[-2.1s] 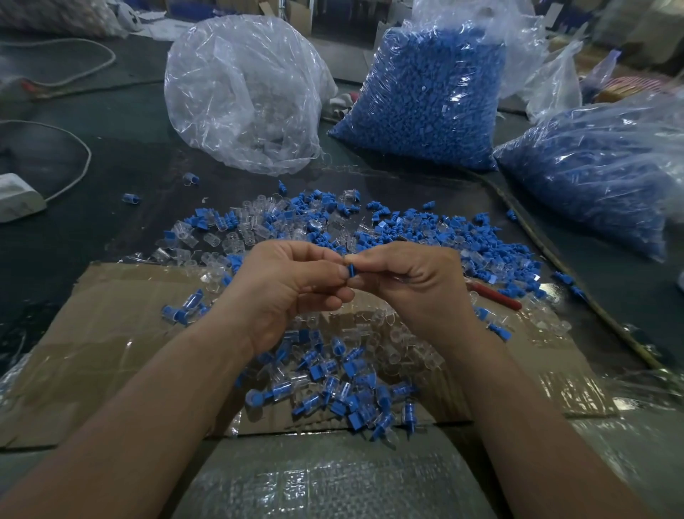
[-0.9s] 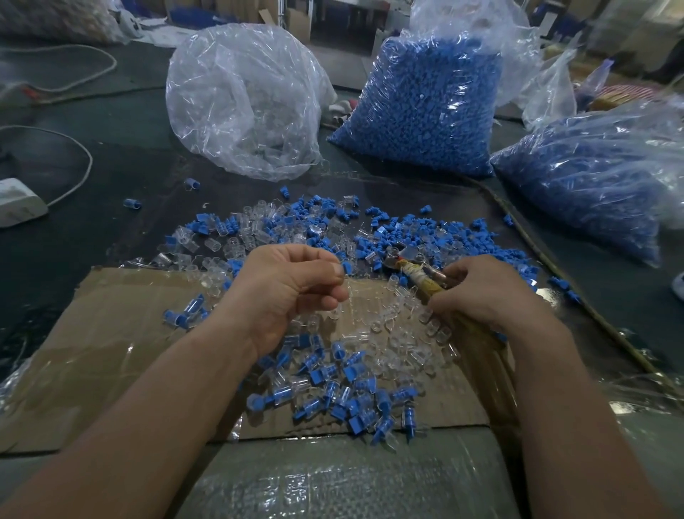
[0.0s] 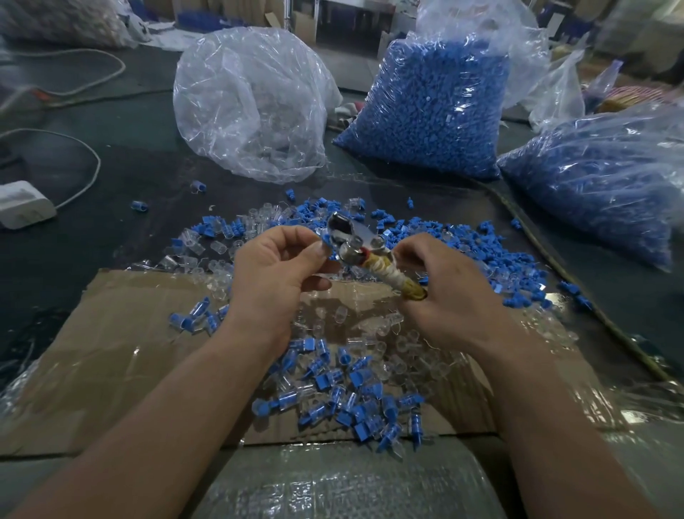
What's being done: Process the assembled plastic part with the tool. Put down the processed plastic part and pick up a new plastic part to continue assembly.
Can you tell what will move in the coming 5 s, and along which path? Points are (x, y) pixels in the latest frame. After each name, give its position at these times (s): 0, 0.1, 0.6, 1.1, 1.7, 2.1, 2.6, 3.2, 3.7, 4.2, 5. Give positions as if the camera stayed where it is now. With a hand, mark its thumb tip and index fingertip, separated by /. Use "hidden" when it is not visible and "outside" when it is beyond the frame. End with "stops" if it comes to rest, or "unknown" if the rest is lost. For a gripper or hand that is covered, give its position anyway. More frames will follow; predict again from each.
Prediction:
pliers with red and taped yellow handles: (383, 265) (380, 265) (383, 271) (379, 271) (387, 263) (430, 260) (423, 280) (478, 304) stops
assembled blue and clear plastic part: (326, 242) (326, 241) (328, 243) (326, 245) (324, 244) (376, 339) hidden hidden hidden hidden hidden
clear plastic housing: hidden hidden hidden hidden hidden hidden (385, 319) (327, 241) stops
left hand: (326, 248)/(325, 242) (326, 248)/(325, 242) (326, 251)/(328, 244) (321, 250)/(325, 247) (319, 246)/(319, 242) (378, 333)/(380, 332) (390, 324)/(384, 333) (330, 239)/(328, 260) stops
right hand: (394, 295)/(387, 256) (392, 296)/(385, 258) (384, 304)/(385, 279) (379, 303)/(377, 277) (390, 294)/(391, 262) (405, 283)/(436, 253) (406, 296)/(429, 270) (373, 258)/(372, 222) (360, 270)/(352, 241) (376, 270)/(362, 262) (391, 261)/(376, 265)

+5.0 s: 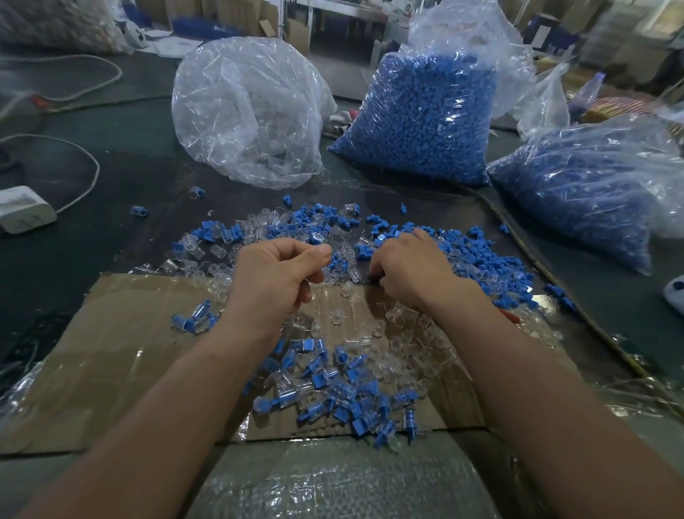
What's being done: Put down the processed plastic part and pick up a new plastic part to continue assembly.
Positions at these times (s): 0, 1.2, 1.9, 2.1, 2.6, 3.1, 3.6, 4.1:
clear plastic housing: (327, 248) (326, 248) (344, 269) (344, 265) (337, 270) stops
blue plastic insert: hidden hidden (354, 269) (364, 268) (362, 252) (363, 249) (345, 267) (345, 269)
left hand: (329, 245)/(325, 266) (328, 244)/(325, 265) (348, 283)/(349, 259) (340, 282)/(340, 266) (336, 276)/(335, 264) (338, 279)/(335, 268) (338, 271)/(331, 265) (343, 278)/(339, 269)
right hand: (385, 264)/(371, 268) (360, 263)/(365, 274) (332, 275)/(340, 259) (339, 273)/(350, 249) (359, 250)/(359, 239) (356, 253)/(363, 243) (344, 270)/(357, 256) (334, 278)/(346, 260)

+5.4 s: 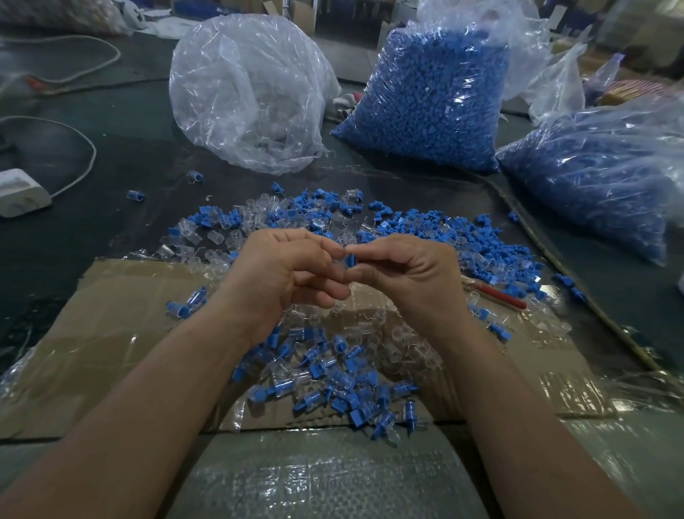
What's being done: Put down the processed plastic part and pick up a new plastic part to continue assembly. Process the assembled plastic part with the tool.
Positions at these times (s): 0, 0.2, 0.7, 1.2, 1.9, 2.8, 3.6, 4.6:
pliers with red and taped yellow handles: (476, 289) (476, 289) (476, 289) (476, 289) (433, 283) (428, 218) (402, 234) (374, 255)
clear plastic housing: (342, 262) (343, 264) (340, 267) (342, 272) (340, 260) (336, 254) (324, 232) (320, 231)
blue plastic insert: (351, 260) (350, 262) (348, 266) (349, 271) (346, 259) (341, 250) (328, 228) (322, 226)
left hand: (330, 267)/(342, 262) (336, 272)/(343, 265) (335, 276)/(341, 270) (344, 278)/(341, 273) (344, 265)/(340, 263) (336, 257)/(336, 256) (326, 238)/(325, 231) (326, 231)/(324, 227)
right hand: (346, 269)/(346, 232) (347, 273)/(349, 233) (346, 273)/(343, 243) (340, 277)/(340, 241) (433, 300)/(436, 268) (437, 256)/(446, 202) (405, 262)/(397, 213) (372, 279)/(367, 239)

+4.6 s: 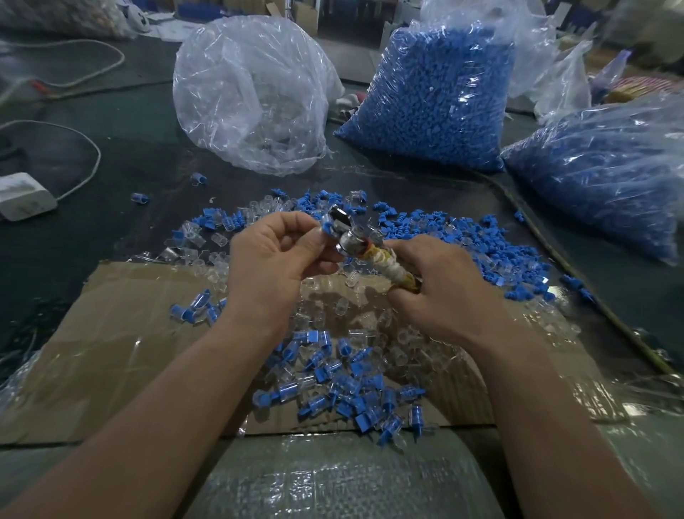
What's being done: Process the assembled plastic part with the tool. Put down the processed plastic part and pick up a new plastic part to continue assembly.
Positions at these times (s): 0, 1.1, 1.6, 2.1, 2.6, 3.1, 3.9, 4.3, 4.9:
pliers with red and taped yellow handles: (379, 257) (371, 258) (435, 255) (436, 267) (492, 299) stops
clear plastic housing: (325, 233) (323, 234) (368, 325) hidden hidden hidden hidden hidden hidden
blue plastic insert: (327, 228) (324, 229) (374, 327) hidden hidden hidden hidden hidden hidden
left hand: (331, 233)/(329, 228) (323, 235)/(326, 234) (372, 327)/(374, 324) (381, 328)/(383, 325) (343, 255)/(339, 260) (345, 257)/(343, 263) (370, 288)/(375, 250) (367, 294)/(367, 279) (366, 297)/(370, 281)
right hand: (378, 281)/(372, 240) (376, 286)/(372, 272) (414, 276)/(440, 257) (414, 283)/(449, 268) (407, 250)/(433, 236) (385, 261)/(379, 259) (386, 260)/(383, 258) (384, 262)/(374, 258) (382, 263)/(374, 234)

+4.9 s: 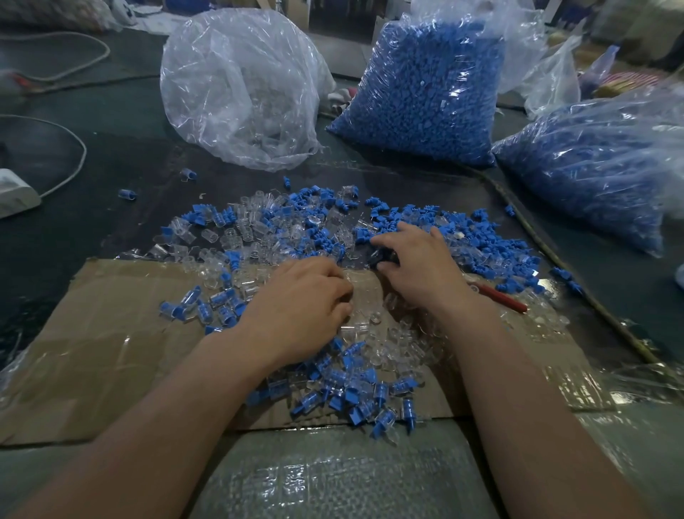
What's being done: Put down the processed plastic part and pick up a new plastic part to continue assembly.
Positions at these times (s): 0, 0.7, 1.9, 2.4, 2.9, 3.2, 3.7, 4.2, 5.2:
blue plastic insert: hidden hidden (353, 253) (342, 250) (346, 252) (379, 220) (358, 235) (343, 251) (347, 259)
left hand: (359, 292)/(363, 276) (359, 294)/(363, 278) (363, 268)/(360, 246) (347, 262)/(351, 240) (346, 264)/(342, 255) (333, 252)/(338, 238) (335, 251)/(333, 243) (338, 253)/(340, 247) (347, 267)/(343, 258)
right hand: (375, 258)/(367, 229) (367, 259)/(352, 255) (342, 269)/(356, 247) (344, 255)/(341, 239) (335, 266)/(344, 240) (383, 222)/(377, 216) (349, 247)/(351, 226) (339, 257)/(347, 241) (341, 269)/(338, 233)

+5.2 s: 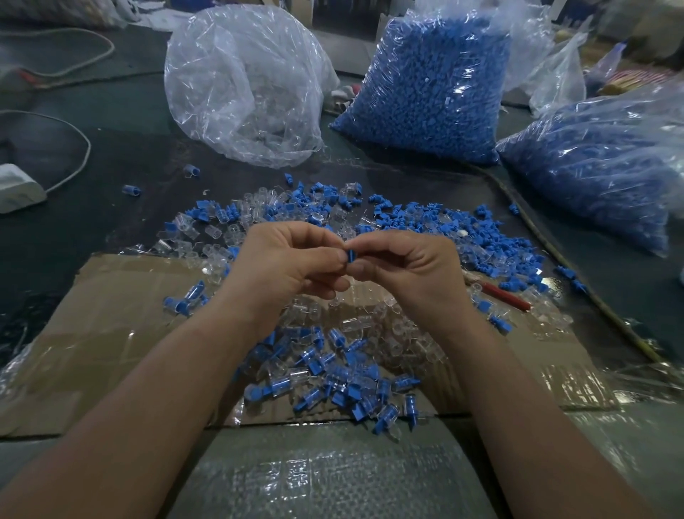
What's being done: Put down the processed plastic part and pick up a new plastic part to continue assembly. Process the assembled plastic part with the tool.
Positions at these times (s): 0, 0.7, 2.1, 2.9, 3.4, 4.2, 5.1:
pliers with red and taped yellow handles: (483, 288) (483, 288) (483, 288) (433, 277) (430, 266) (380, 243) (376, 250)
clear plastic housing: (344, 257) (344, 261) (347, 262) (341, 253) (339, 251) (319, 223) (321, 226)
blue plastic insert: (351, 256) (350, 261) (354, 261) (346, 251) (344, 249) (322, 218) (322, 220)
left hand: (350, 263)/(346, 254) (347, 267)/(345, 263) (350, 272)/(351, 265) (344, 257)/(341, 256) (341, 257)/(339, 255) (325, 228)/(320, 220) (326, 226)/(324, 223)
right hand: (344, 265)/(342, 229) (345, 268)/(344, 229) (348, 269)/(348, 231) (418, 300)/(440, 260) (426, 282)/(435, 264) (390, 270)/(380, 232) (380, 279)/(372, 259)

